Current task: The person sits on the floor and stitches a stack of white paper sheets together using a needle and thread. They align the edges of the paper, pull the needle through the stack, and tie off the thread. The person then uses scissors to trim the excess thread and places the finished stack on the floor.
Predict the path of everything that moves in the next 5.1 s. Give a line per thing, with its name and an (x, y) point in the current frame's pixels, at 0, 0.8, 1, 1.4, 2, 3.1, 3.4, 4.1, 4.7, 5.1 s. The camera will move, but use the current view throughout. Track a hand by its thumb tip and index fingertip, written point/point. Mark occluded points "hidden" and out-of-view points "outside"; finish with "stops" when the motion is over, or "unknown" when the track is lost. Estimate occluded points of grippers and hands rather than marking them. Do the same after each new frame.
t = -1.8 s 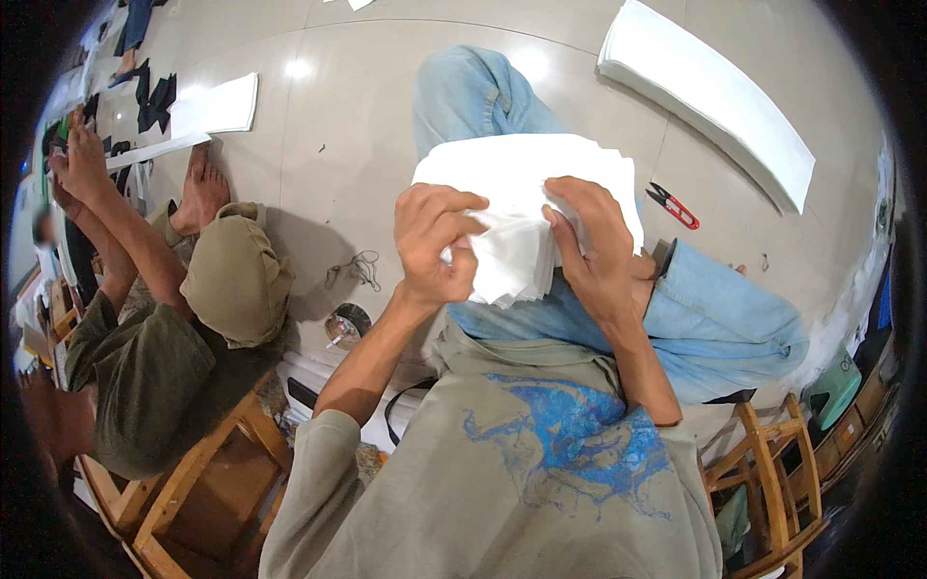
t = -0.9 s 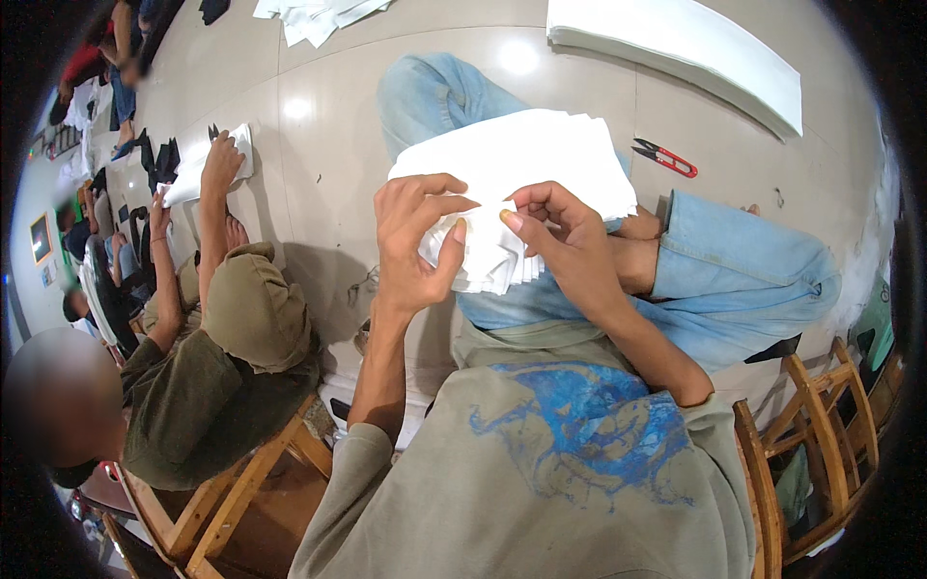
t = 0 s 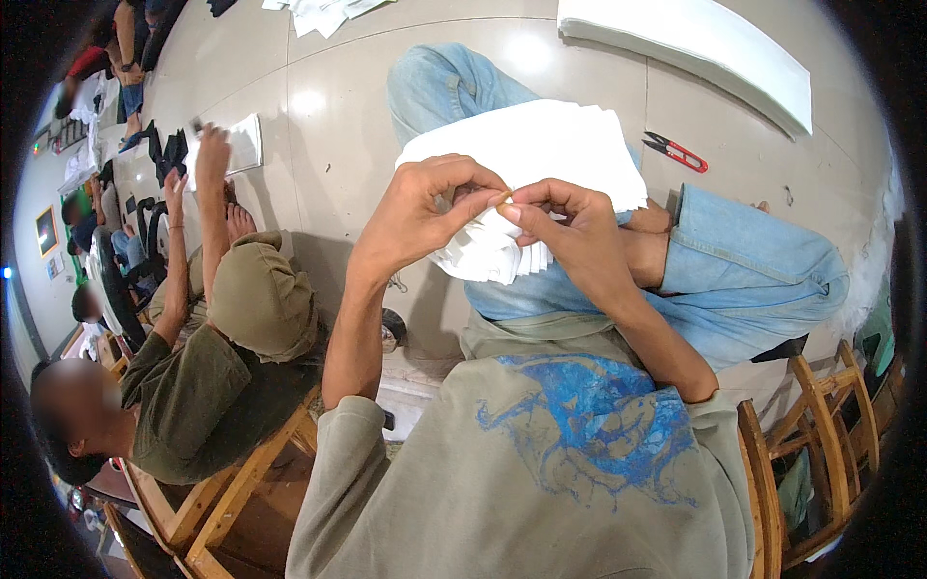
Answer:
left hand: (494, 203)/(497, 194) (442, 143)/(447, 141) (345, 134)/(367, 134) (457, 173)/(457, 149) (486, 207)/(484, 202) (499, 195)/(509, 174) (502, 193)/(508, 185) (503, 199)/(505, 190) (502, 183)/(505, 175) (497, 183)/(503, 174)
right hand: (507, 209)/(503, 204) (509, 207)/(507, 205) (511, 205)/(507, 204) (515, 233)/(511, 225) (512, 223)/(519, 210) (521, 203)/(522, 197) (520, 203)/(514, 195) stops

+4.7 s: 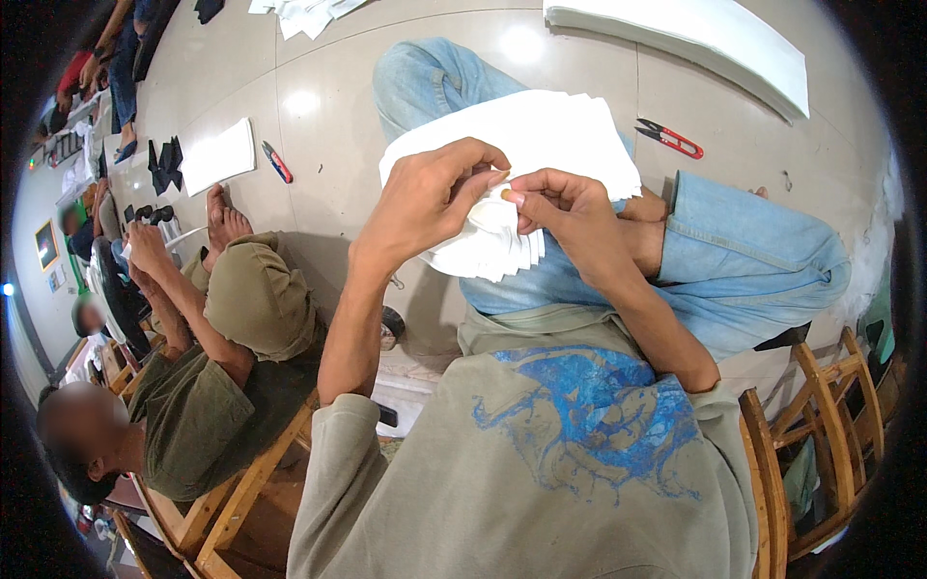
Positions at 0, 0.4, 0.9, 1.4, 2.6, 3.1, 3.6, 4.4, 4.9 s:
stack of long white sheets: (519, 146) (518, 147) (511, 154) (511, 149) (512, 146) (520, 132) (522, 139) (495, 156) (501, 136)
left hand: (491, 177)/(495, 168) (487, 176)/(493, 167) (419, 150)/(420, 157) (469, 207)/(470, 193) (462, 208)/(473, 197) (503, 174)/(514, 150) (502, 168)/(508, 156) (486, 148)/(477, 151) (503, 156)/(485, 167)
right hand: (513, 196)/(504, 192) (511, 196)/(504, 194) (490, 240)/(482, 223) (517, 218)/(533, 207) (523, 196)/(530, 176) (531, 185)/(544, 144) (532, 182)/(544, 142) (531, 194)/(532, 154) (529, 173)/(522, 155)

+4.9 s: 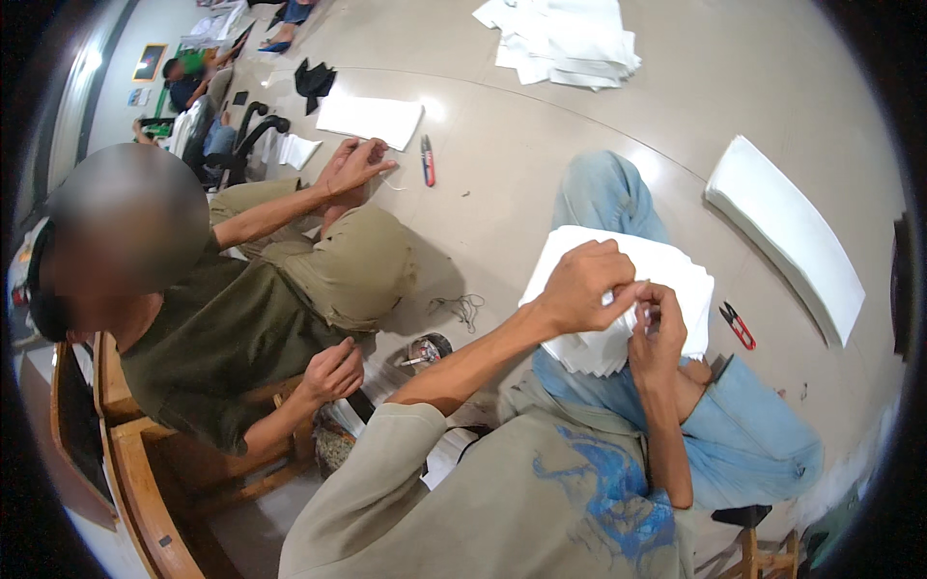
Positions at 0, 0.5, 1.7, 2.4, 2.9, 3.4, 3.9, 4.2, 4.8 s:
left hand: (638, 287)/(622, 288) (608, 289)/(630, 278) (629, 276)/(626, 271) (632, 280)/(631, 270) (627, 282)/(627, 274) (628, 267)/(627, 265) (628, 282)/(626, 275) (629, 275)/(625, 272) (635, 268)/(628, 264)
right hand: (639, 305)/(644, 291) (634, 304)/(652, 274) stops

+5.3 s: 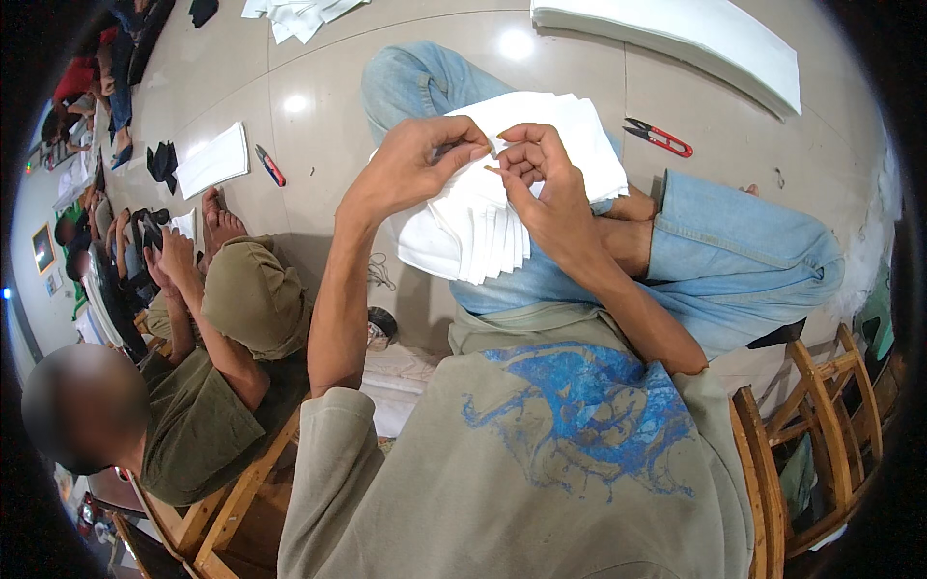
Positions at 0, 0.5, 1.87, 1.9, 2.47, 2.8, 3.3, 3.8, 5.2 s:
stack of long white sheets: (495, 156) (492, 154) (494, 157) (494, 157) (493, 157) (500, 149) (495, 152) (491, 169) (584, 249)
left hand: (477, 154)/(475, 150) (468, 131)/(463, 137) (481, 153)/(478, 145) (481, 154)/(478, 146) (474, 142)/(470, 144) (460, 181)/(463, 175) (454, 206)/(463, 199) (424, 220)/(418, 240) (411, 213)/(398, 177)
right hand: (498, 173)/(510, 136) (500, 172)/(511, 137) (496, 172)/(510, 136) (496, 172)/(510, 136) (498, 173)/(508, 137) (495, 206)/(498, 174) (497, 213)/(496, 204) (566, 146)/(594, 119) (777, 274)/(802, 239)

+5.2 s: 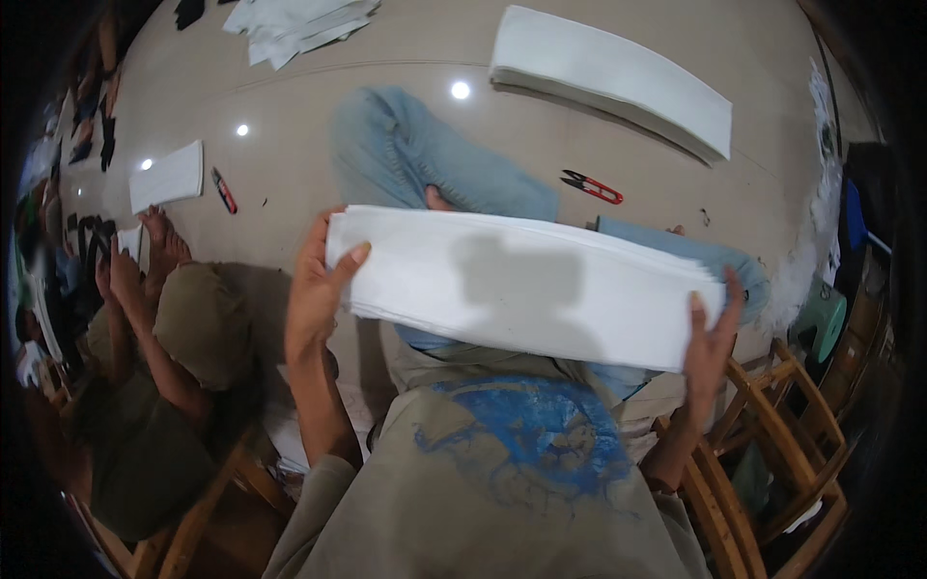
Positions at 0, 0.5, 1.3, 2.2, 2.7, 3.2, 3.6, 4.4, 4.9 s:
left hand: (368, 248)/(356, 213) (499, 279)/(510, 226) (463, 286)/(455, 237) (500, 293)/(524, 274) (496, 298)/(528, 298) stops
right hand: (701, 300)/(725, 268) (542, 323)/(560, 271) (533, 311)/(529, 264) (565, 319)/(569, 288) (569, 282)/(572, 263) (554, 248)/(549, 244) (553, 244)/(544, 250) (546, 249)/(540, 251) (577, 197)/(567, 205)

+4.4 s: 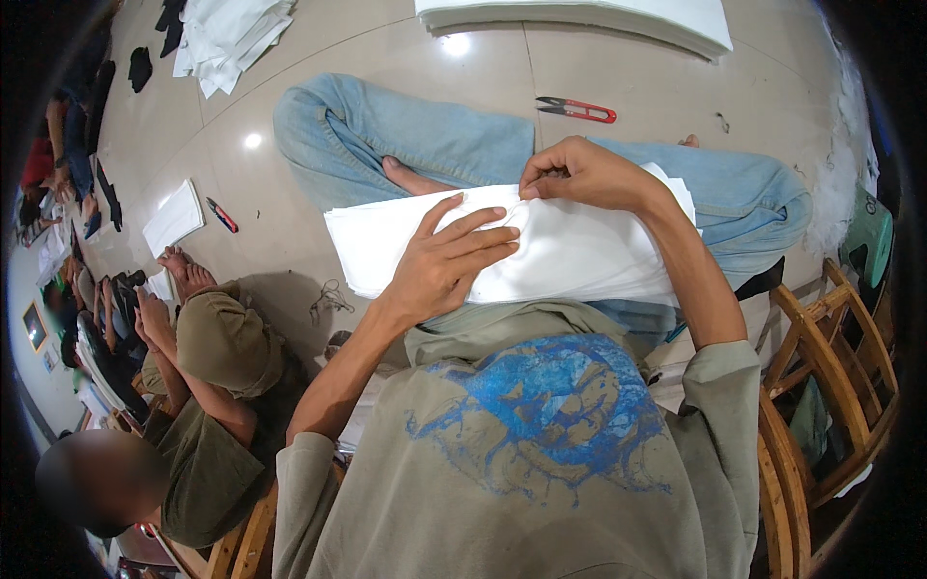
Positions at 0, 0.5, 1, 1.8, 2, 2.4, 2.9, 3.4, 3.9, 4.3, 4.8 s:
left hand: (480, 257)/(513, 251) (480, 255)/(513, 252) (474, 254)/(511, 252) (472, 255)/(511, 255) (477, 263)/(508, 267) (468, 270)/(505, 273) (467, 259)/(491, 243) stops
right hand: (530, 193)/(525, 196) (552, 126)/(544, 138) (534, 189)/(525, 187) (536, 146)/(530, 160) (567, 99)/(556, 97) (524, 202)/(520, 198) (529, 221)/(522, 209) (518, 210)/(510, 205) (518, 204)/(513, 199) (517, 203)/(510, 200) (549, 127)/(549, 137)

